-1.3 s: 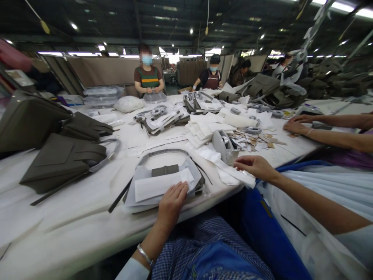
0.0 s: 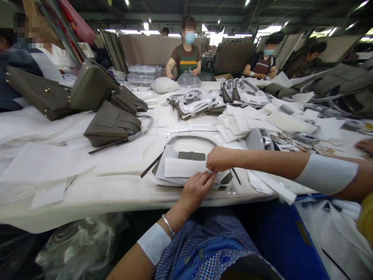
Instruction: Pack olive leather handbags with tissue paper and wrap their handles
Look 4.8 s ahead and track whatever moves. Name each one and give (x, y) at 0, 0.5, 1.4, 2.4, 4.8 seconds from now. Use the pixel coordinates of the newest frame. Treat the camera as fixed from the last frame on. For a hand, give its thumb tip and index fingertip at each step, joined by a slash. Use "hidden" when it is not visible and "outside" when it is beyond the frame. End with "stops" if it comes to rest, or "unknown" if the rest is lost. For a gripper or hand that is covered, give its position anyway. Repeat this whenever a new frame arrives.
left hand: (210, 183)/(217, 176) (212, 183)/(216, 178) (209, 184)/(216, 176) (210, 185)/(214, 182) (180, 176)/(192, 169)
right hand: (214, 171)/(215, 170) (208, 162)/(209, 156) (227, 176)/(222, 174) (229, 185)/(218, 181) (210, 181)/(208, 177)

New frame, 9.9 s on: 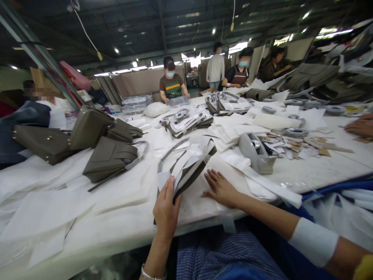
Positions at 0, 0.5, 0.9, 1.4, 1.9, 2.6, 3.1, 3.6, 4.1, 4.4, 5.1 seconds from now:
olive handbag wrapped in white tissue: (188, 164) (192, 165) (203, 179) (206, 182) (206, 181) (206, 180) (207, 180) (209, 182) (209, 181) (206, 180) (202, 182)
thin translucent tissue strip: (226, 218) (206, 208) (195, 177) (186, 153) (182, 159) (189, 187) (194, 190) (198, 191) (203, 201) (208, 237) (204, 230)
left hand: (176, 193)/(172, 177) (180, 191)/(180, 176) (200, 201)/(205, 190) (203, 205)/(207, 194) (202, 204)/(206, 192) (205, 207)/(199, 195) (205, 207)/(201, 192) (203, 207)/(201, 190) (205, 206)/(202, 191) (203, 204)/(201, 191) (201, 203)/(201, 190)
right hand: (203, 192)/(204, 174) (197, 177)/(196, 177) (211, 175)/(209, 176) (186, 158)/(185, 154) (182, 153)/(181, 153) (206, 198)/(196, 199) (214, 217)/(205, 216) outside/(237, 264) (211, 213)/(209, 214) (221, 248)/(220, 260) (186, 163)/(186, 158)

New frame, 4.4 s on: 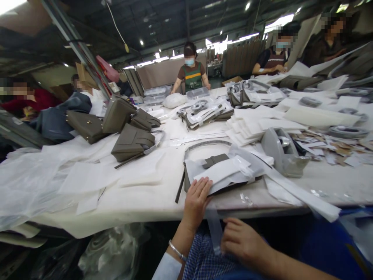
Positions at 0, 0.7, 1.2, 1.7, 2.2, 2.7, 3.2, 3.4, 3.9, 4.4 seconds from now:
thin translucent tissue strip: (214, 226) (210, 219) (193, 155) (193, 156) (201, 178) (208, 193) (211, 196) (214, 198) (211, 183) (210, 199)
right hand: (225, 239)/(224, 249) (199, 155)/(200, 150) (190, 147)/(193, 151) (192, 146)/(192, 147) (213, 183)/(202, 184) (222, 216)/(212, 212) (216, 210)/(214, 212) (226, 214)/(223, 217) (224, 185)/(212, 178) (227, 215)/(215, 210)

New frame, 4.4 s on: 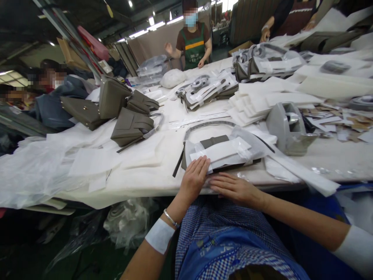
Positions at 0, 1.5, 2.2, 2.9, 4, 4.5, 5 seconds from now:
thin translucent tissue strip: (207, 177) (207, 181) (205, 169) (201, 163) (199, 158) stops
piece of clear tape: hidden hidden hidden hidden hidden (309, 124) (304, 153)
left hand: (207, 173)/(209, 160) (203, 173)/(208, 164) (201, 177)/(208, 171) (200, 176)/(204, 172) (201, 174)/(205, 163) stops
right hand: (222, 191)/(211, 187) (216, 188)/(208, 188) (214, 175)/(206, 177) (201, 159)/(202, 158) unknown

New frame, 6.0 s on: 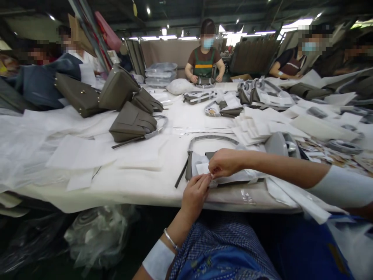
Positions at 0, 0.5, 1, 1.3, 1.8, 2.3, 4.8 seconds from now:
left hand: (207, 187)/(213, 175) (208, 187)/(212, 176) (208, 187)/(213, 180) (207, 186)/(212, 179) (206, 187)/(212, 179) (196, 159)/(189, 155) unknown
right hand: (216, 176)/(215, 178) (211, 176)/(211, 173) (202, 156)/(203, 151) (208, 173)/(197, 152) (205, 156)/(201, 152) (257, 164)/(257, 153) (337, 143)/(326, 135)

